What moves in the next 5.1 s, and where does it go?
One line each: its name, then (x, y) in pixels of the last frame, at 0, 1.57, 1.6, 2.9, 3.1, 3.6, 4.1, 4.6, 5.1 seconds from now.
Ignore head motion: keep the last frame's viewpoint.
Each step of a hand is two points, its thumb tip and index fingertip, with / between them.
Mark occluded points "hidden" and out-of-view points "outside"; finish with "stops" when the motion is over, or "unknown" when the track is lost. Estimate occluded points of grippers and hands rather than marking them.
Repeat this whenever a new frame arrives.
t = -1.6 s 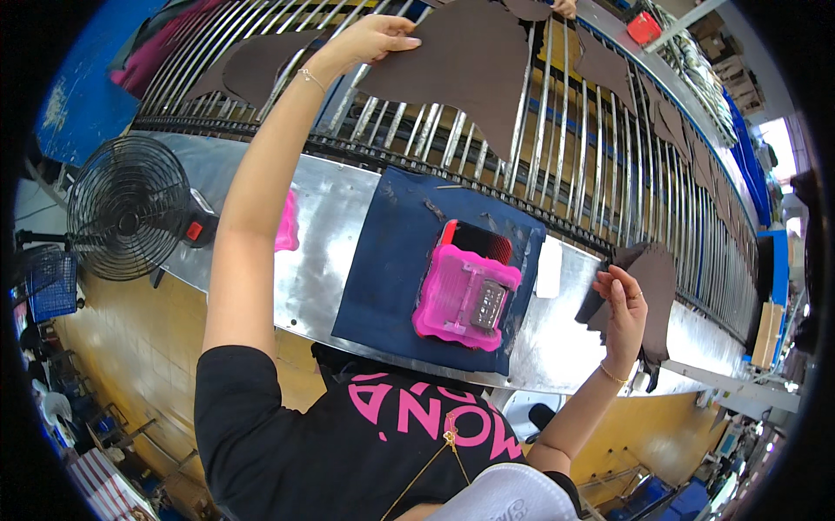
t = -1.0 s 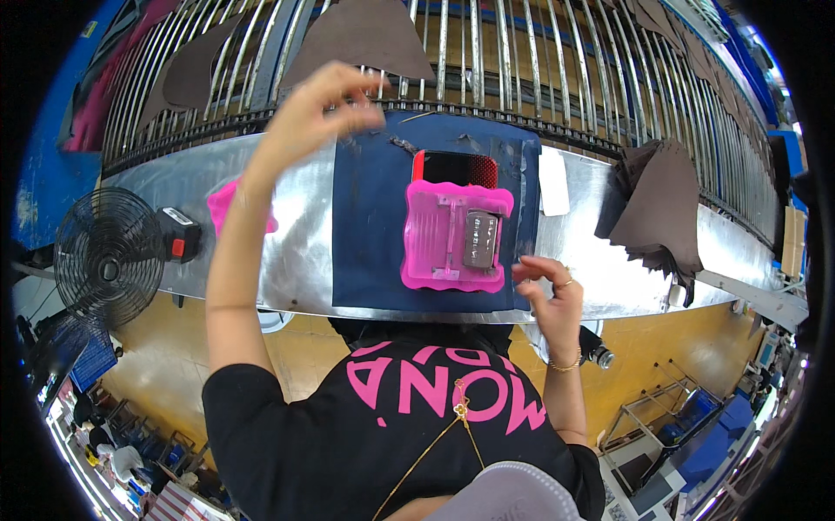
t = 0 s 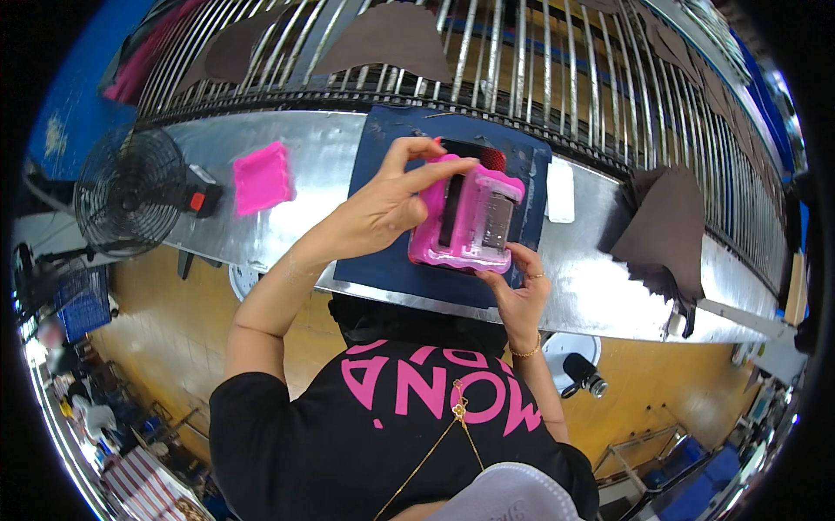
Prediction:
pink plastic roller paint box: (467, 218) (587, 317) (592, 319) (508, 271) (504, 274) hidden hidden hidden (502, 306)
left hand: (443, 225)/(467, 166) (540, 292)/(594, 279) (552, 293)/(595, 283) (517, 260)/(514, 251) (515, 271)/(507, 254) unknown
right hand: (477, 271)/(503, 247) (558, 367)/(589, 366) (558, 368)/(589, 368) (460, 339)/(465, 343) (456, 341)/(457, 340) (456, 340)/(462, 331) (449, 335)/(464, 328) (456, 310)/(463, 318) (449, 320)/(460, 324)

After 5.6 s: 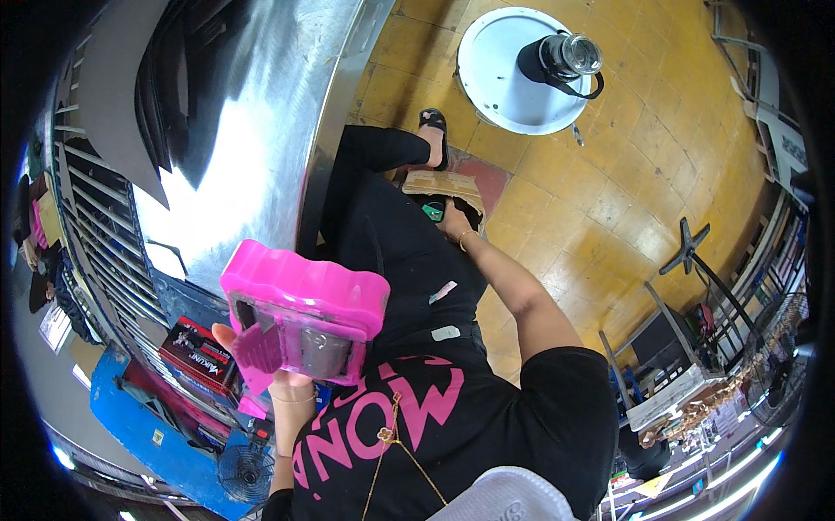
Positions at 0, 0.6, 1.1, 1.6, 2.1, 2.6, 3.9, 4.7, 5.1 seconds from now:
pink plastic roller paint box: (301, 314) (311, 313) (330, 306) (336, 296) (335, 305) (333, 298) (290, 309) (306, 317) (324, 314)
black bottle with green lid: (433, 210) (438, 212) (473, 214) hidden hidden hidden hidden hidden hidden
steel bottle in black sleeve: (558, 59) (558, 59) (558, 59) (558, 59) (558, 59) (558, 59) (513, 222) (458, 211) (461, 206)
left hand: (225, 334)/(254, 300) (223, 332)/(256, 294) (236, 318)/(277, 282) (249, 308)/(293, 257) (250, 324)/(289, 261) (240, 317)/(282, 265) (222, 325)/(261, 273) (221, 333)/(252, 287) (228, 331)/(261, 286)
right hand: (430, 227)/(449, 200) (431, 219)/(450, 197) (488, 232)/(493, 189) unknown

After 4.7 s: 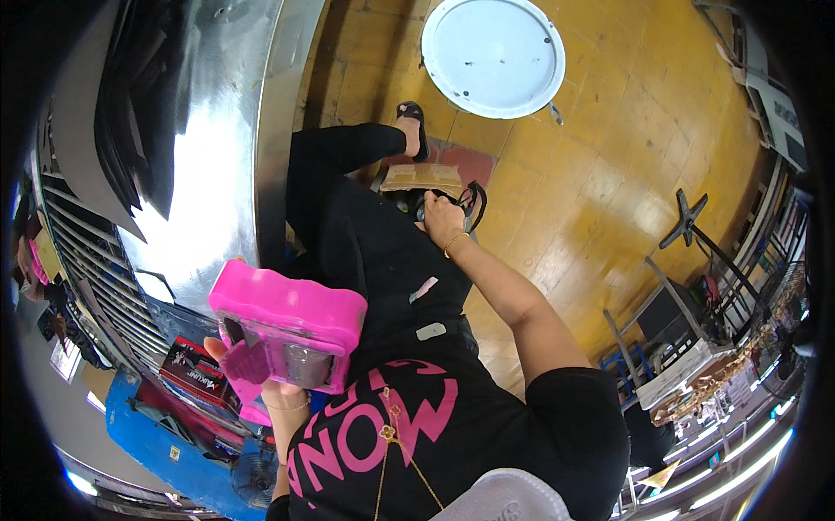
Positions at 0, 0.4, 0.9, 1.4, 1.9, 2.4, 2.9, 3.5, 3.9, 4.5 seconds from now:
pink plastic roller paint box: (286, 328) (301, 324) (318, 310) (352, 297) (385, 239) (405, 220) (404, 219) (402, 229) (402, 234) (407, 238)
white round bucket lid: (493, 55) (494, 54) (497, 44) (523, 8) (508, 22) (496, 14) stops
paint-coated metal ladle: (556, 113) (556, 113) (556, 113) (556, 113) (556, 113) (556, 113) (556, 113) (550, 107) (509, 104) (489, 104)
left hand: (209, 350)/(232, 305) (215, 348)/(238, 303) (220, 329)/(253, 282) (246, 304)/(300, 264) (288, 228)/(359, 207) (328, 199)/(387, 188) (326, 193)/(391, 182) (343, 213)/(380, 195) (328, 211)/(388, 201) (335, 217)/(390, 207)
right hand: (417, 224)/(434, 198) (479, 123)/(488, 118) (499, 108)/(497, 94) (510, 52)/(507, 32) (487, 71)/(488, 58) (477, 209)/(428, 162) (522, 244)/(458, 179) (546, 113)/(553, 115) (522, 130)/(521, 117) (517, 124)/(510, 126)

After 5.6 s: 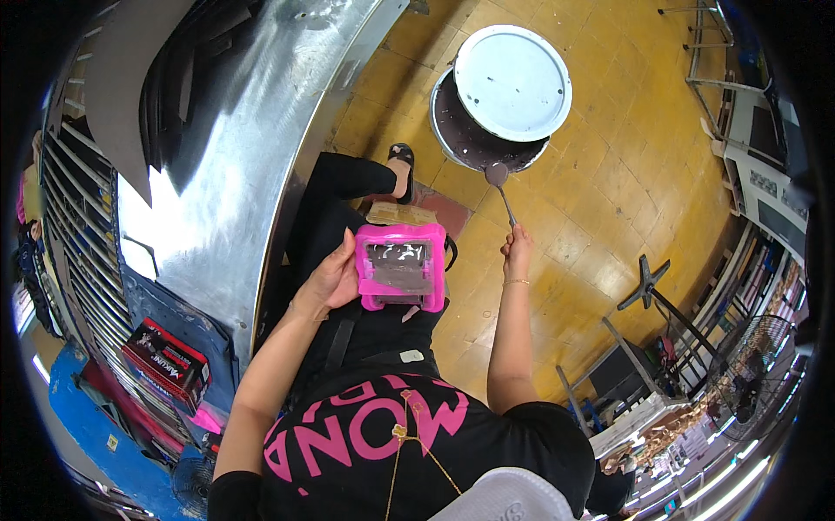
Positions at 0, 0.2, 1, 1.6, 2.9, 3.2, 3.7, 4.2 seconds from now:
pink plastic roller paint box: (399, 264) (400, 264) (438, 197) (507, 159) (511, 161) (511, 161) (508, 161) (476, 159)
paint-coated metal ladle: (502, 194) (504, 196) (540, 192) (580, 169) (597, 161) (587, 159) (574, 157) (606, 165)
right hand: (517, 223)/(512, 222) (518, 227)/(514, 226) (567, 235)/(561, 230) (618, 261)/(612, 240) (623, 266)/(622, 243) (615, 257)/(613, 238) (610, 250)/(606, 232) (625, 249)/(617, 232)

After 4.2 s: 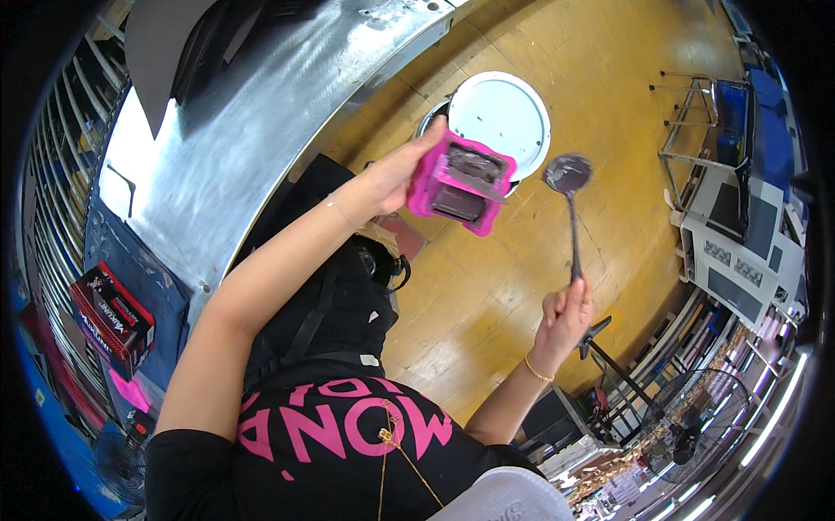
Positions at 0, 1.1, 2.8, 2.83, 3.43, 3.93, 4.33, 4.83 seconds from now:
pink plastic roller paint box: (462, 181) (367, 245) (332, 314) (328, 318) (189, 318) (89, 375) (82, 357) (94, 339)
white round bucket lid: (500, 122) (500, 128) (431, 176) stops
paint-coated metal ladle: (571, 208) (524, 191) stops
left hand: (439, 118)/(466, 143) (329, 199)/(361, 208) (275, 251)/(333, 258) (270, 255)/(329, 262) (127, 329)/(152, 285) (99, 397)/(87, 351) (116, 415)/(109, 375) (117, 387)/(117, 351)
right hand: (578, 283)/(573, 267) (468, 168)/(471, 160) (365, 311)/(448, 203) (360, 302)/(441, 198) (256, 204)/(182, 136) (160, 409)/(52, 355) (126, 370)/(47, 307) (127, 344)/(56, 266)

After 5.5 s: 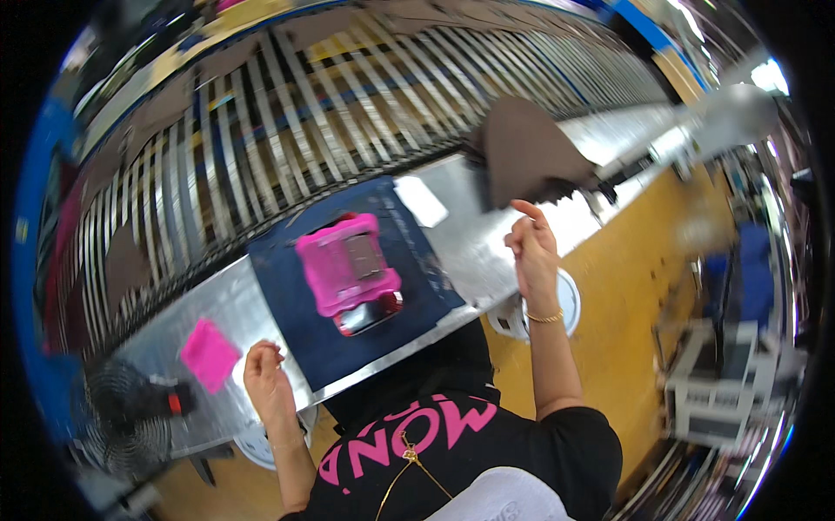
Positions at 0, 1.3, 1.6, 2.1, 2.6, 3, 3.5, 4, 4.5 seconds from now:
black bottle with green lid: hidden (634, 177) (646, 202) (656, 227) (587, 310) (494, 364) (381, 421) (288, 507) (243, 458)
small flat black device: (606, 204) (606, 204) (606, 204) (606, 204) (606, 204) (606, 204) (599, 183) hidden hidden
left hand: (266, 348)/(271, 349) (218, 392)/(233, 386) (216, 436)/(231, 428) (316, 413)/(317, 414) (556, 363)/(565, 286) (505, 384)/(482, 320) (427, 423)/(350, 389) (294, 509)/(268, 504) (242, 448)/(237, 464)
right hand: (525, 216)/(514, 206) (641, 157)/(650, 149) (654, 196)/(668, 186) (668, 225)/(685, 208) (601, 342)/(613, 293) (584, 266)/(587, 241) (598, 217)/(598, 197) (615, 175)/(615, 160) (557, 174)/(545, 152)

